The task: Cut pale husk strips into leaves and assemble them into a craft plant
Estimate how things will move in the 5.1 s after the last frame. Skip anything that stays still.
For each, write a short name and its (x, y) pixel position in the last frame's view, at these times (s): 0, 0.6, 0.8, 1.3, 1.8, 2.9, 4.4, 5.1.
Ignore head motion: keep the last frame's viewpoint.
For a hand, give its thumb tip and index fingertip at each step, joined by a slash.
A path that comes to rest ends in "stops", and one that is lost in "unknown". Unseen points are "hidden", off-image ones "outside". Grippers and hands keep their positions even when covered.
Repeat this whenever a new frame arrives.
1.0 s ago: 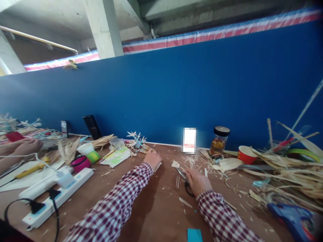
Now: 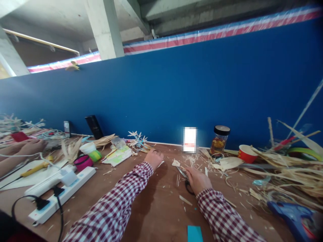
short pale husk strip: hidden (170, 164) (172, 166) (175, 173) (174, 174) (174, 171) (173, 169) (180, 179)
left hand: (160, 157)/(163, 158) (173, 167)/(171, 168) (173, 170)/(172, 169) (176, 175)/(176, 176) (177, 176)/(177, 179) (174, 172)/(174, 175) (174, 172)/(173, 175) (180, 181)/(178, 185)
right hand: (188, 171)/(185, 169) (188, 169)/(185, 165) (185, 169)/(182, 168) (179, 174)/(177, 172) (179, 175)/(177, 174) (180, 171)/(178, 163) (179, 172)/(177, 164) (193, 165)/(189, 168)

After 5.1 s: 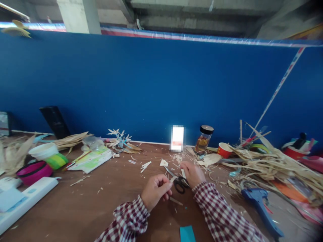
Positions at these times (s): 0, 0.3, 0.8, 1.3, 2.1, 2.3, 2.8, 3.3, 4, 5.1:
short pale husk strip: (172, 180) (168, 179) (167, 174) (163, 170) (167, 175) (167, 175) (165, 176) (169, 174) (165, 174) (165, 173)
left hand: (172, 181)/(169, 186) (171, 181)/(168, 185) (166, 175)/(166, 178) (166, 173)/(163, 175) (169, 176)/(167, 177) (169, 176)/(168, 180) (169, 178)/(169, 182) (170, 176)/(171, 181) (170, 177)/(169, 183) (165, 173)/(166, 176)
right hand: (182, 164)/(179, 167) (172, 172)/(171, 169) (170, 184)/(166, 177) (170, 175)/(168, 170) (170, 174)/(166, 174) (170, 174)/(165, 175) (169, 176)/(164, 178) (184, 161)/(180, 160) (170, 173)/(167, 178) (169, 173)/(166, 167)

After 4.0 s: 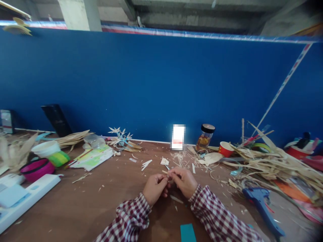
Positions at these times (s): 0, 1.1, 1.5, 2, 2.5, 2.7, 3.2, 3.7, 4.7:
short pale husk strip: (166, 173) (166, 172) (167, 170) (167, 172) (133, 158) (133, 156) (135, 156) stops
short pale husk strip: (146, 163) (146, 163) (146, 163) (146, 163) (146, 163) (146, 163) (146, 163) (146, 164) (159, 168)
left hand: (170, 176)/(170, 182) (165, 172)/(166, 175) (170, 177)/(170, 181) (170, 177)/(169, 183) (132, 160)/(135, 159) (128, 159)/(130, 158) (128, 158)/(128, 158) (144, 164)/(146, 162) (160, 169)/(159, 168)
right hand: (171, 172)/(168, 177) (170, 172)/(167, 166) (171, 171)/(166, 172) (171, 172)/(166, 174) (180, 166)/(177, 166) (180, 166)/(177, 166) (180, 167)/(177, 167) (179, 167)/(177, 167) (177, 167)/(173, 165)

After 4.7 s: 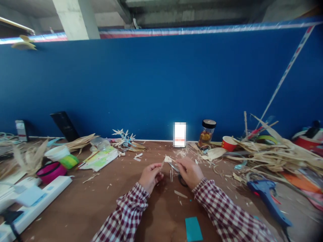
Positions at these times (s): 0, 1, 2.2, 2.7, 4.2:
short pale husk strip: (161, 165) (167, 170) (171, 171) (168, 170) (173, 168)
left hand: (163, 166)/(162, 165) (172, 173)/(172, 177) (174, 173)/(176, 176) (173, 174)/(174, 179) (172, 173)/(175, 176)
right hand: (179, 163)/(175, 162) (172, 171)/(169, 170) (175, 166)/(172, 169) (172, 170)/(168, 173) (183, 160)/(182, 163)

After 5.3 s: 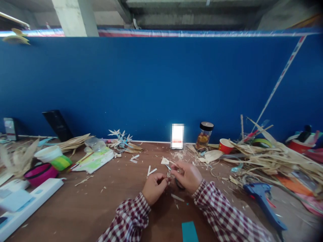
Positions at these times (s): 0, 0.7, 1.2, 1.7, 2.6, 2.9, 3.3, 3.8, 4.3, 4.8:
short pale husk strip: (168, 176) (166, 171) (160, 168) (165, 173) (165, 174) (167, 170) (165, 173) (165, 174) (171, 173) (167, 170)
left hand: (170, 177)/(169, 186) (165, 171)/(167, 173) (165, 170)/(165, 172) (170, 177)/(168, 181) (170, 177)/(168, 184) (168, 174)/(169, 179) (170, 176)/(169, 182) (170, 177)/(169, 185) (170, 176)/(172, 182) (169, 176)/(171, 180)
right hand: (173, 170)/(172, 168) (171, 177)/(174, 182) (172, 170)/(167, 168) (169, 173)/(167, 178) (169, 173)/(166, 177) (181, 161)/(178, 162) (169, 173)/(166, 174) (169, 174)/(166, 177) (179, 164)/(176, 167) (171, 170)/(169, 176)

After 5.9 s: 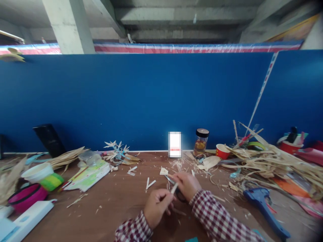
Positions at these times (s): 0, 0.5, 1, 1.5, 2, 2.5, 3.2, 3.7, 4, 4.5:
short pale husk strip: (174, 189) (127, 168) hidden hidden hidden hidden hidden hidden hidden hidden
short pale husk strip: (147, 183) (147, 183) (147, 183) (148, 183) (153, 184) (164, 173) (167, 180) (167, 182) (166, 183) (167, 177)
left hand: (174, 194)/(177, 203) (127, 169)/(128, 170) (127, 169)/(130, 164) (149, 182)/(146, 186) (149, 183)/(149, 184) (164, 178)/(164, 174) (170, 183)/(169, 185) (172, 184)/(172, 187) (172, 185)/(171, 189) (169, 182)/(170, 184)
right hand: (176, 176)/(174, 180) (186, 169)/(184, 167) (186, 170)/(184, 168) (185, 170)/(184, 169) (186, 170)/(184, 171) (186, 173)/(182, 169) (172, 180)/(169, 178) (173, 181)/(170, 180) (171, 183)/(168, 187) (181, 171)/(177, 167)

